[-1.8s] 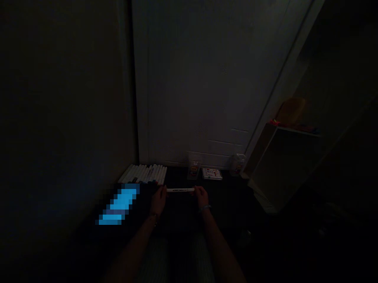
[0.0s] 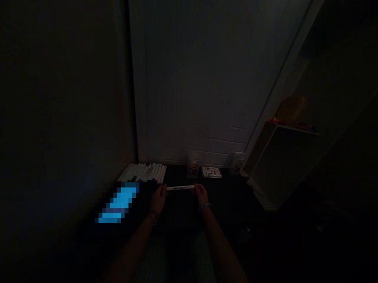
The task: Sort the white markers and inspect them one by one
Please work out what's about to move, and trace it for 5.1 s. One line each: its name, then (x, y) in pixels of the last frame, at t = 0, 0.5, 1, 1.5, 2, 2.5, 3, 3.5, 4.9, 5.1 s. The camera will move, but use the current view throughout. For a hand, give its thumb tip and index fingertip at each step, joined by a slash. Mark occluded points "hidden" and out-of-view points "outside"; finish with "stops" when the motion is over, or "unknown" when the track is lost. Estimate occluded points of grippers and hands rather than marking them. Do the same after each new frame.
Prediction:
white marker: (180, 188) (180, 188) (181, 188) (181, 188) (181, 188) (217, 152) (203, 152) (196, 163) hidden hidden
left hand: (167, 187)/(168, 193) (167, 187)/(168, 192) (167, 187)/(169, 192) (167, 187)/(168, 193) (169, 186)/(170, 193) (169, 187)/(172, 191) (170, 188)/(173, 192) (170, 188)/(173, 192) (155, 189)/(158, 192) (157, 188)/(160, 193)
right hand: (196, 186)/(194, 186) (195, 186)/(194, 187) (196, 185)/(194, 187) (196, 186)/(194, 186) (196, 187)/(196, 187) (229, 155)/(228, 159) (208, 146)/(210, 147) (198, 158)/(201, 159) (163, 185)/(163, 183) (168, 184)/(169, 182)

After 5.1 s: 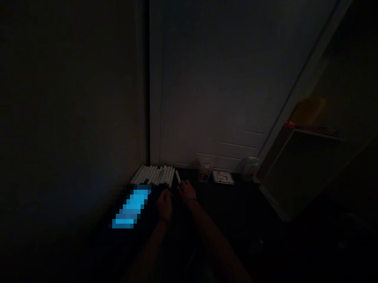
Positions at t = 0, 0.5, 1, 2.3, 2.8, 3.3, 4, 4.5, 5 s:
white marker: (178, 178) (189, 183) (196, 192) stops
left hand: (169, 192)/(172, 197) (173, 192)/(176, 197) (182, 193)/(179, 186) (183, 192)/(184, 194) (184, 192)/(184, 191) (183, 192)/(183, 191) (183, 192)/(184, 192) (184, 193)/(184, 195) (185, 194)/(185, 190)
right hand: (179, 188)/(180, 186) (193, 193)/(190, 186) (212, 194)/(208, 193) stops

